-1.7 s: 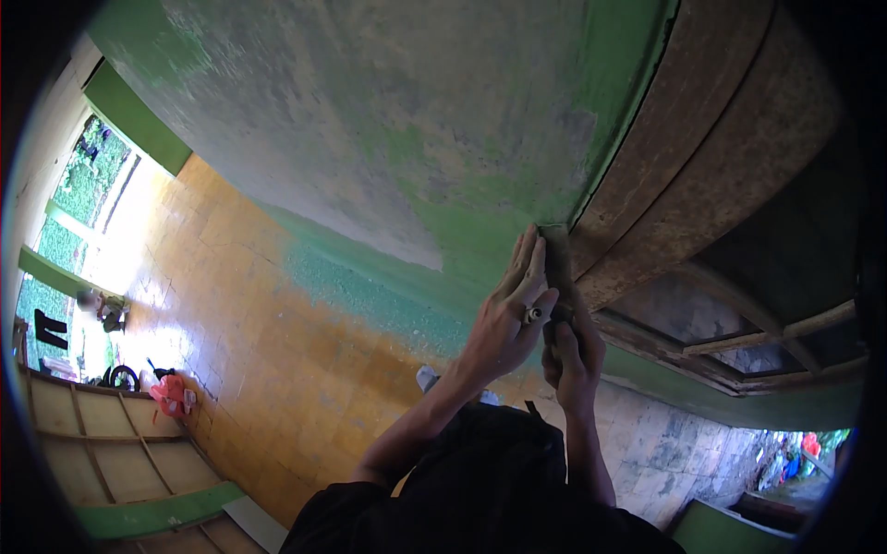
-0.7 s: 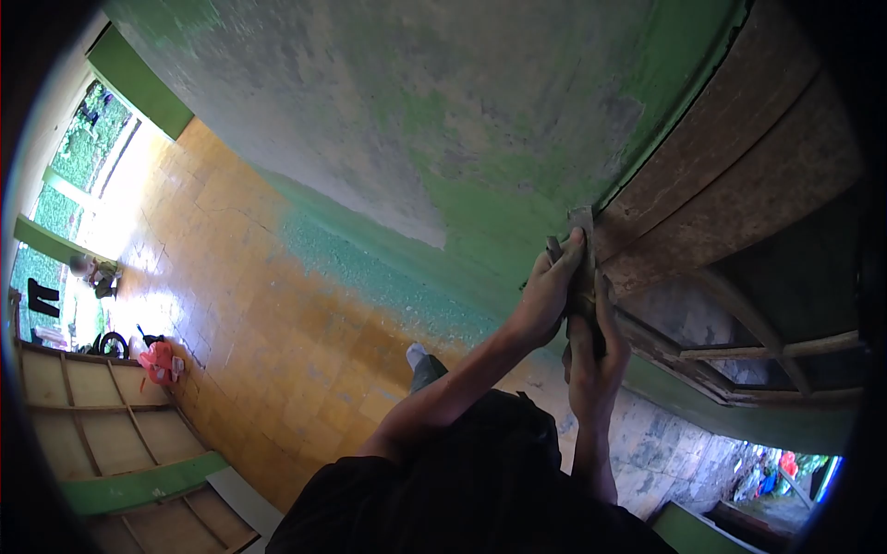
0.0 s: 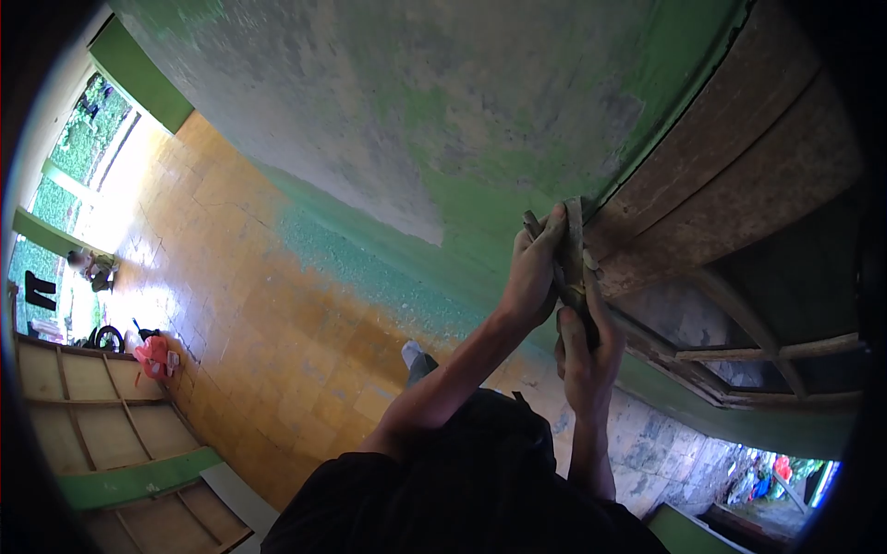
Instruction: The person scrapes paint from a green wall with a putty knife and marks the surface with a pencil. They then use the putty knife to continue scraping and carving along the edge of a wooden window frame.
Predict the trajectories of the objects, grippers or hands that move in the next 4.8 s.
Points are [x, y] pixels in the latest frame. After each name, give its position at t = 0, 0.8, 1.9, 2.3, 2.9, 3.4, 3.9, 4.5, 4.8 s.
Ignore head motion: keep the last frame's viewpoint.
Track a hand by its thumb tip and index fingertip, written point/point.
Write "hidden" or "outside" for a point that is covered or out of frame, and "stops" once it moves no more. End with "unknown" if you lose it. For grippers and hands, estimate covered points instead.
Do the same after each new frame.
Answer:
metal putty knife with dark handle: [574, 270] [577, 266] [547, 253] [538, 253] [510, 230] [491, 228] [484, 223] stops
left hand: [554, 208]/[578, 216] [551, 198]/[575, 215] [532, 202]/[554, 228] [526, 195]/[546, 233] [503, 192]/[517, 230] [492, 185]/[494, 228] [488, 180]/[485, 225] stops
right hand: [566, 316]/[580, 271] [573, 301]/[586, 255] [548, 294]/[553, 257] [536, 297]/[542, 261] [503, 263]/[504, 248] [471, 260]/[477, 250] [465, 251]/[467, 243] stops

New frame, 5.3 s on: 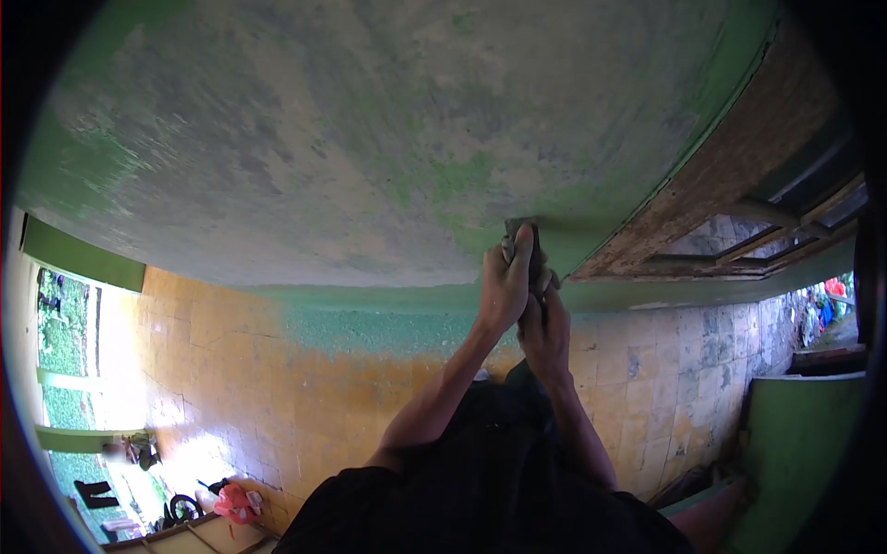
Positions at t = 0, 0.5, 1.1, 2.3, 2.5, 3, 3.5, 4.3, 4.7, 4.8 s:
left hand: [524, 224]/[537, 261] [516, 223]/[526, 259] [510, 225]/[519, 264] [519, 218]/[527, 256] [523, 214]/[529, 254] [525, 221]/[534, 256] [533, 225]/[537, 262] [528, 217]/[540, 259] [530, 223]/[539, 265] [534, 213]/[543, 258]
right hand: [527, 297]/[523, 289] [519, 295]/[511, 290] [516, 292]/[506, 293] [523, 284]/[514, 273] [527, 285]/[514, 286] [530, 288]/[518, 284] [534, 288]/[525, 276] [538, 288]/[525, 286] [537, 291]/[525, 291] [543, 286]/[530, 287]

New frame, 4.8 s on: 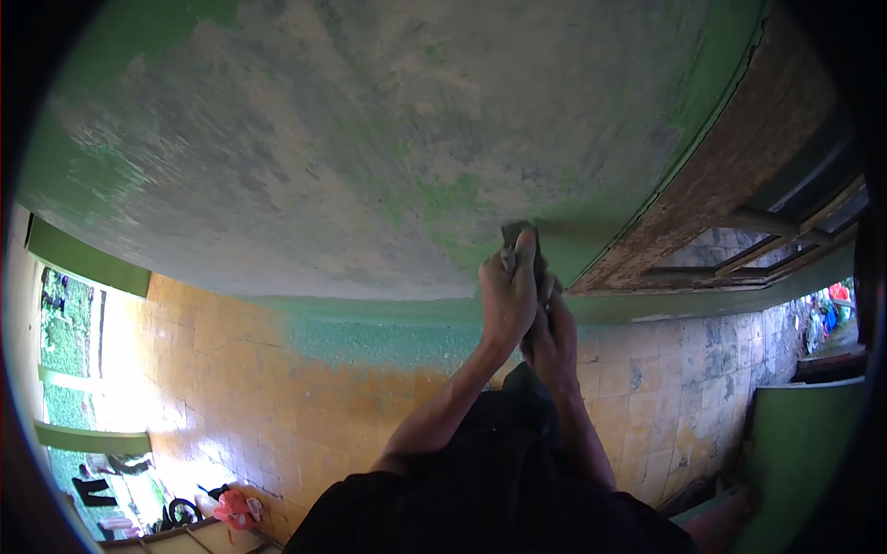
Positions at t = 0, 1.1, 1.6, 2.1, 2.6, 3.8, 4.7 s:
metal putty knife with dark handle: [535, 267] [544, 273] [538, 279] [573, 285] [578, 284] [566, 280] [574, 293]
left hand: [525, 231]/[533, 275] [534, 235]/[541, 279] [525, 244]/[541, 279] [539, 247]/[568, 259] [550, 279]/[529, 261] [586, 281]/[533, 230] [585, 299]/[544, 250]
right hand: [534, 302]/[522, 303] [541, 302]/[531, 294] [538, 309]/[533, 290] [589, 335]/[585, 288] [596, 323]/[590, 276] [587, 319]/[571, 282] [587, 324]/[576, 287]

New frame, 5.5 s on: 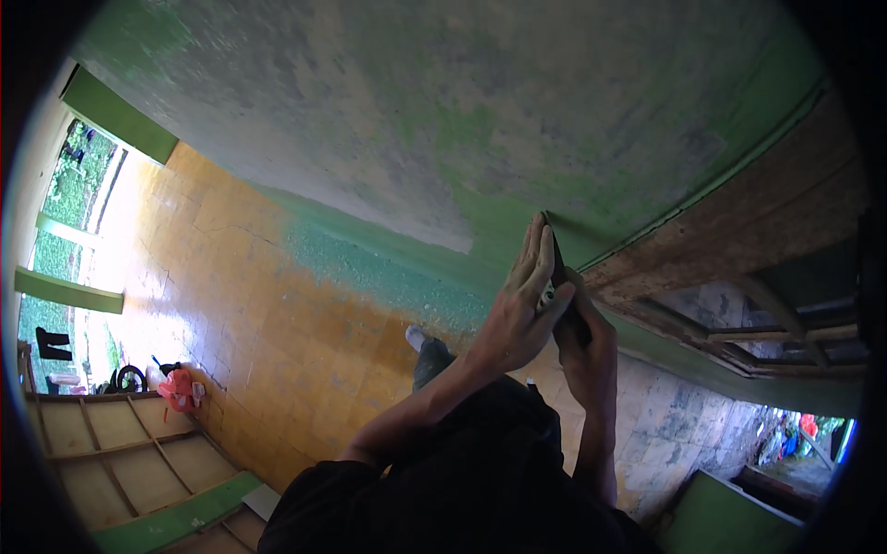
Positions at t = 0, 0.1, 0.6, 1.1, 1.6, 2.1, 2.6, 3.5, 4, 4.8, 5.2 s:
metal putty knife with dark handle: [561, 277] [546, 262] [535, 261] [539, 256] [519, 251] [520, 254] [492, 245] [477, 239] [491, 254] [459, 230] [457, 258]
left hand: [568, 287]/[544, 221] [559, 271]/[522, 209] [542, 270]/[517, 210] [552, 271]/[524, 211] [534, 260]/[494, 199] [533, 266]/[494, 200] [512, 262]/[469, 195] [486, 242]/[449, 188] [493, 262]/[467, 209] [466, 237]/[441, 197] [443, 233]/[465, 239]
right hand: [557, 308]/[557, 270] [553, 303]/[547, 264] [533, 294]/[540, 247] [543, 301]/[547, 256] [525, 294]/[523, 257] [526, 295]/[524, 262] [502, 283]/[499, 243] [483, 275]/[478, 238] [506, 298]/[504, 257] [477, 259]/[467, 229] [462, 291]/[463, 262]

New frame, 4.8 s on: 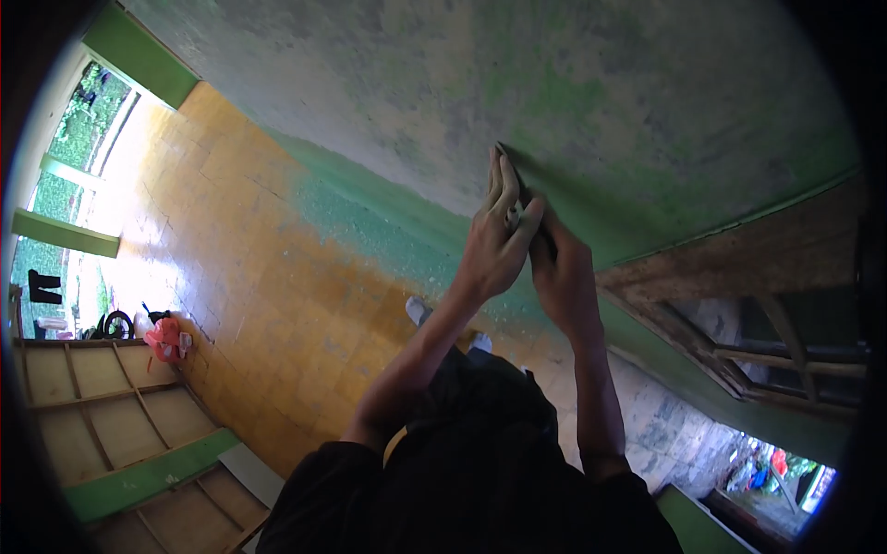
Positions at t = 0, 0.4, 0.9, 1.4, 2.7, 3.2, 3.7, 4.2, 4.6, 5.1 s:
metal putty knife with dark handle: [525, 199] [508, 229] [491, 220] [499, 211] [502, 196] [497, 204] [499, 208] [496, 210] [504, 201] [503, 215]
left hand: [536, 207]/[507, 162] [501, 201]/[518, 211] [499, 193]/[501, 223] [509, 185]/[502, 218] [513, 167]/[503, 205] [507, 183]/[498, 216] [509, 184]/[500, 216] [505, 186]/[497, 220] [513, 168]/[502, 211] [477, 186]/[499, 179]
right hand: [539, 233]/[532, 200] [508, 265]/[510, 235] [491, 228]/[476, 227] [493, 215]/[481, 213] [491, 209]/[478, 204] [495, 211]/[478, 208] [487, 218]/[483, 209] [486, 218]/[475, 211] [494, 210]/[479, 211] [492, 232]/[496, 225]

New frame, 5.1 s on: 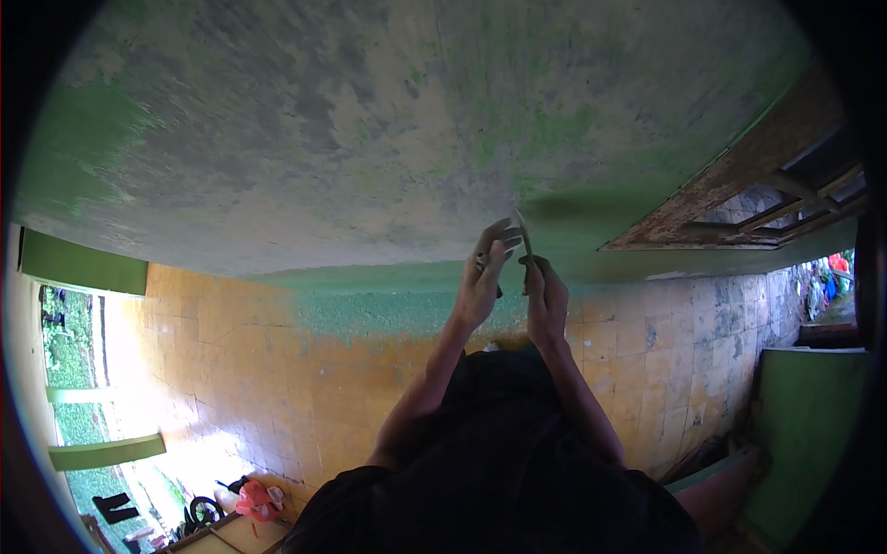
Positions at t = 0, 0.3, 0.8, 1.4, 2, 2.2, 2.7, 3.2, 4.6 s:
left hand: [499, 239]/[507, 219] [511, 225]/[521, 230] [511, 218]/[522, 235] [511, 223]/[525, 243] [514, 224]/[525, 249] [514, 222]/[524, 248] [514, 216]/[525, 243] [518, 205]/[527, 233] [516, 208]/[526, 240]
right hand: [528, 268]/[525, 258] [506, 275]/[520, 253] [509, 275]/[509, 252] [515, 276]/[512, 258] [513, 272]/[510, 256] [513, 269]/[508, 256] [515, 266]/[509, 252] [517, 260]/[513, 241] [518, 259]/[510, 242]

